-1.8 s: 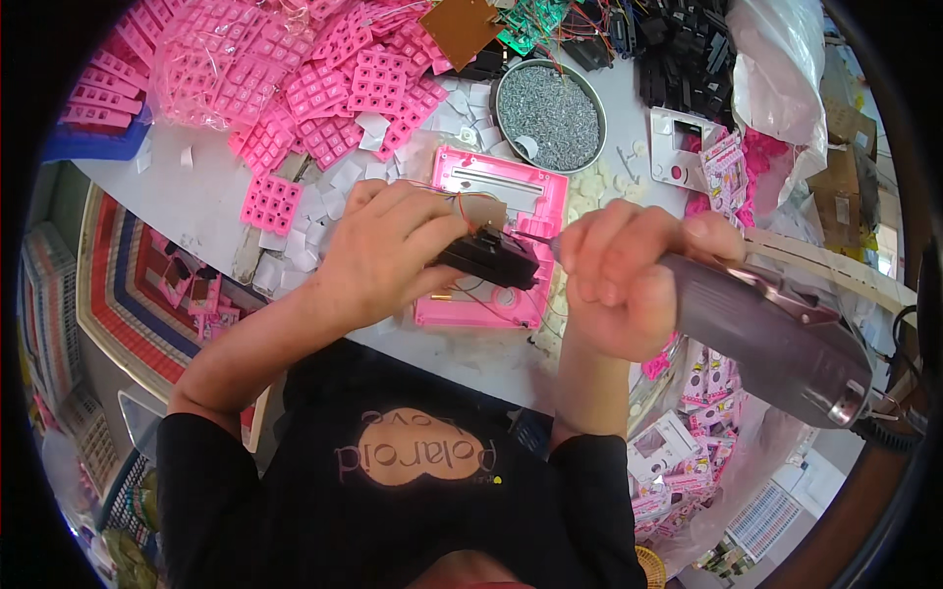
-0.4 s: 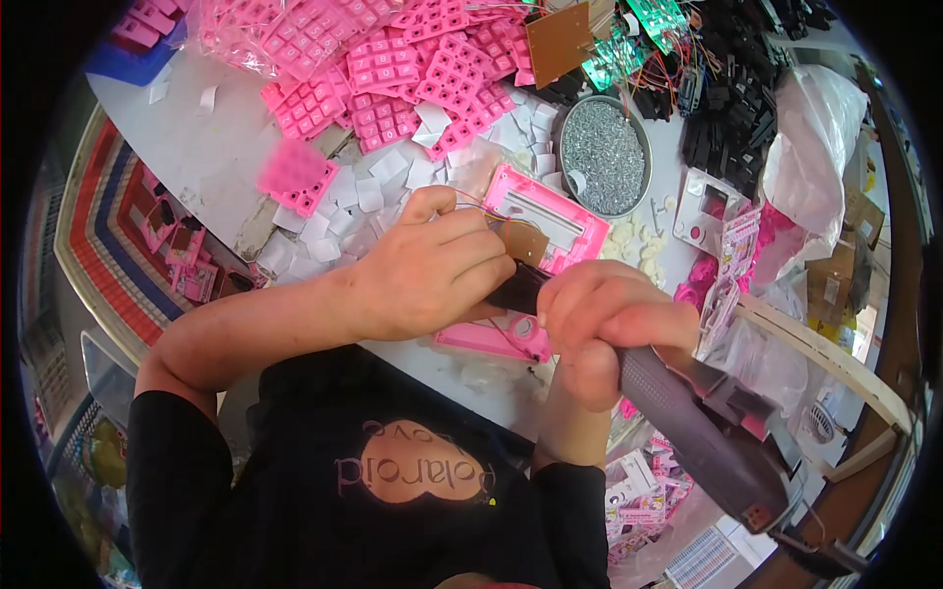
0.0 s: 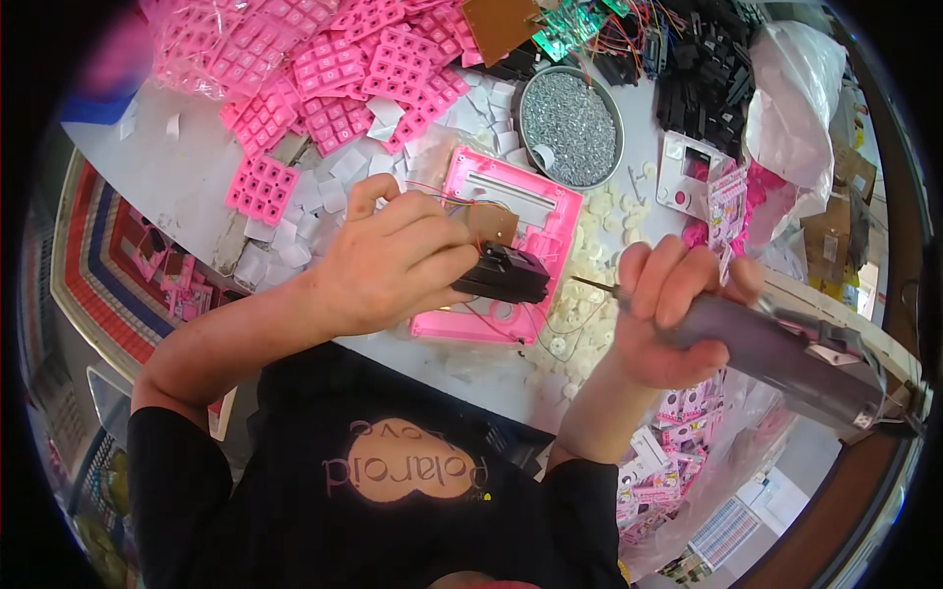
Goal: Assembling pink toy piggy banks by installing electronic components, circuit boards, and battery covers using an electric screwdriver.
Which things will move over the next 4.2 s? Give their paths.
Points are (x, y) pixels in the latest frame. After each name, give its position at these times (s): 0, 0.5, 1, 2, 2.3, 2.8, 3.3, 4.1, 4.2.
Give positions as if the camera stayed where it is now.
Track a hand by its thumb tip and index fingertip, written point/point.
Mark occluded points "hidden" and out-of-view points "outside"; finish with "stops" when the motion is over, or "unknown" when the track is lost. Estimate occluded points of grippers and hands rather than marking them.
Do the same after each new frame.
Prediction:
grey electric screwdriver: (751, 346) (803, 309) (803, 309) (780, 323) (800, 266) (783, 334) (766, 385) (808, 247) (813, 265)
black plastic roller mechanism: (498, 274) (539, 236) (545, 209) (567, 224) (567, 224) (567, 224) (567, 224) (557, 209) (570, 213)
left hand: (449, 301)/(467, 257) (466, 260)/(472, 178) (467, 255)/(497, 183) (558, 113)/(547, 108) (544, 118)/(536, 107) (570, 200)/(560, 191) (530, 275)/(549, 269) (522, 215)/(541, 186) (522, 214)/(545, 186)
right hand: (687, 383)/(744, 239) (545, 260)/(567, 216) (540, 225)/(562, 177) (767, 293)/(793, 216) (730, 242)/(743, 166) (755, 296)/(778, 233) (749, 405)/(778, 321) (608, 161)/(628, 116) (623, 165)/(641, 107)

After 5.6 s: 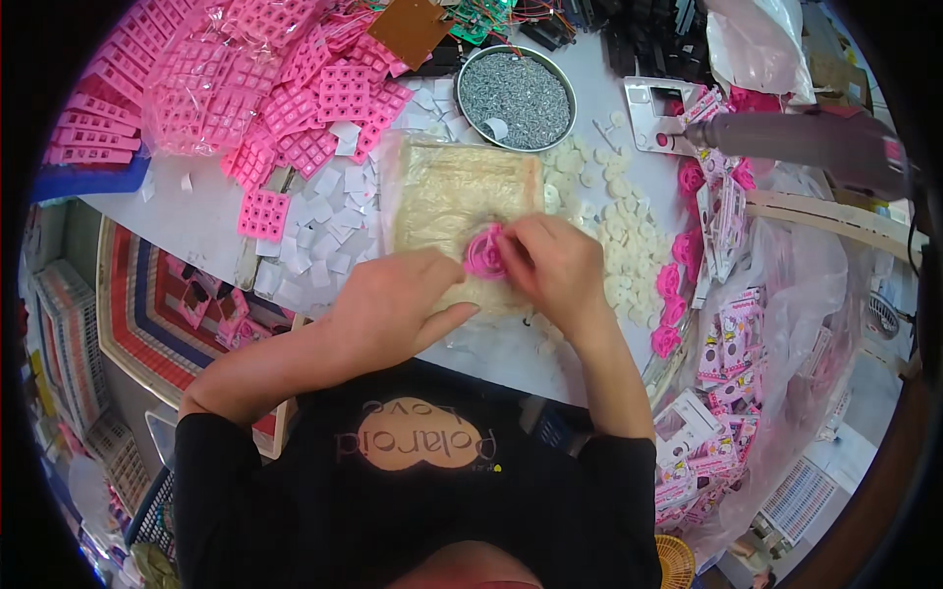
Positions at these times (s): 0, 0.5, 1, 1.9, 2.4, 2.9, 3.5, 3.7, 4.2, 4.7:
pink front panel with cutouts: hidden hidden hidden hidden (452, 90) (532, 166) (367, 188) (428, 203) (440, 225) (432, 217)
Hello Kitty printed faceplate: hidden hidden hidden hidden hidden hidden (734, 228) (725, 206) (725, 219) (745, 218)
left hand: (463, 313)/(462, 277) (401, 244)/(426, 195) unknown
right hand: (505, 242)/(517, 241) (510, 239)/(520, 219) (644, 236)/(646, 231) (620, 248)/(622, 244) (493, 206)/(484, 153) (526, 246)/(532, 203) (730, 287)/(741, 276) (710, 221)/(736, 210) (721, 232)/(736, 219) (742, 231)/(753, 227)

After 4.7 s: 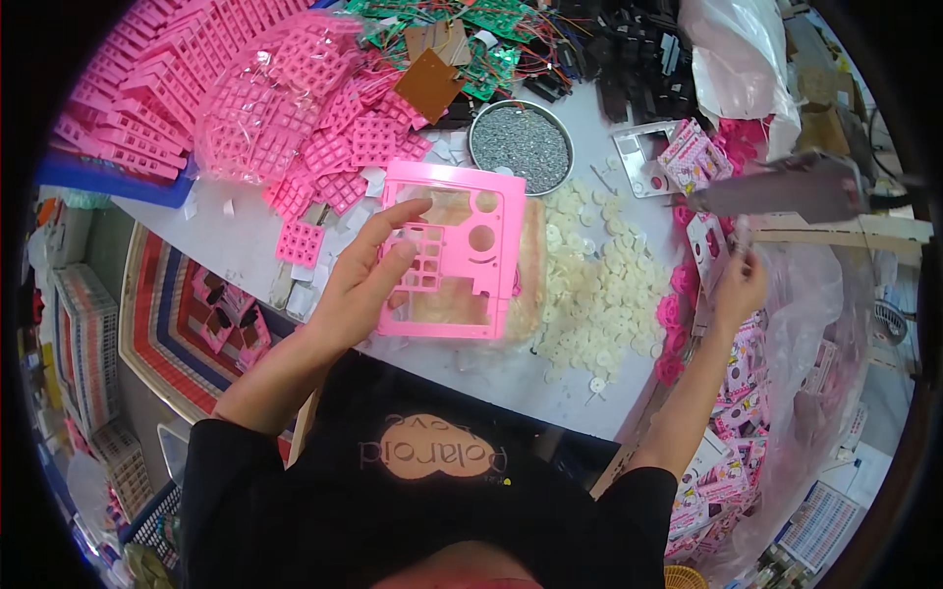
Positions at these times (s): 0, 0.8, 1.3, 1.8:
pink front panel with cutouts: (449, 252) (467, 271) (445, 241) (448, 250)
Hello Kitty printed faceplate: (741, 247) (440, 271) (415, 248) (424, 261)
left hand: (410, 248)/(423, 207) (420, 280)/(440, 265) (422, 250)/(343, 145) (441, 259)/(377, 160)
right hand: (739, 260)/(750, 255) (515, 322)/(534, 258) (466, 305)/(487, 251) (460, 316)/(479, 259)

